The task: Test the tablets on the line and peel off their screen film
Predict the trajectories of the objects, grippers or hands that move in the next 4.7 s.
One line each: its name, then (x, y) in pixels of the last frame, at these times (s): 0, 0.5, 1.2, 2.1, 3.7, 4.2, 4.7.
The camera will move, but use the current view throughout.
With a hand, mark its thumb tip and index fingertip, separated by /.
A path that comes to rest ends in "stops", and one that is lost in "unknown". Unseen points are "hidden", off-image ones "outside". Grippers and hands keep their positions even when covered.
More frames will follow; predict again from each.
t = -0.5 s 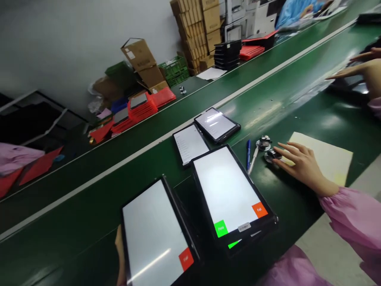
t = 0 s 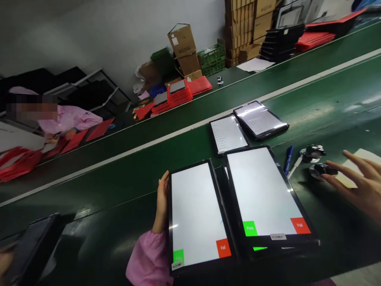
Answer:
stack of black test tablets: (266, 193) (261, 201) stops
clear screen film: hidden hidden (254, 215) (271, 239) hidden hidden (255, 203)
left hand: (161, 176)/(170, 172) (159, 166)/(177, 173) (238, 248)/(230, 223) (262, 277)/(269, 267) unknown
right hand: (326, 179)/(320, 164) (258, 135)/(241, 152) (282, 212)/(276, 220) (257, 141)/(247, 152) (263, 170)/(246, 147) (266, 143)/(261, 142) unknown

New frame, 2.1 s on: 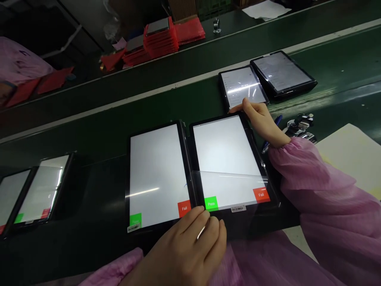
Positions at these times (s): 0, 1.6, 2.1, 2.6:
clear screen film: (233, 203) hidden hidden (223, 166)
right hand: (242, 95)/(229, 116) (242, 134)/(230, 110) (252, 101)/(247, 100) unknown

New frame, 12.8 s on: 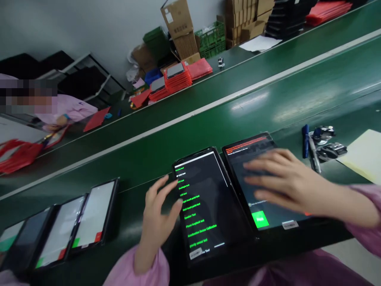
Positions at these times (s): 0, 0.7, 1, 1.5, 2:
left hand: (181, 195)/(178, 182) (184, 176)/(185, 167) stops
right hand: (252, 189)/(241, 180) (234, 155)/(230, 151) (234, 158)/(239, 159) (235, 155)/(234, 156) (236, 154)/(234, 156)

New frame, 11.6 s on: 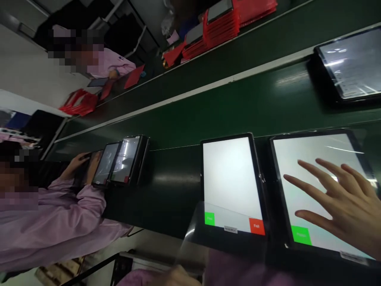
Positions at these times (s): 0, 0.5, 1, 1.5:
clear screen film: hidden hidden (213, 178) (222, 97)

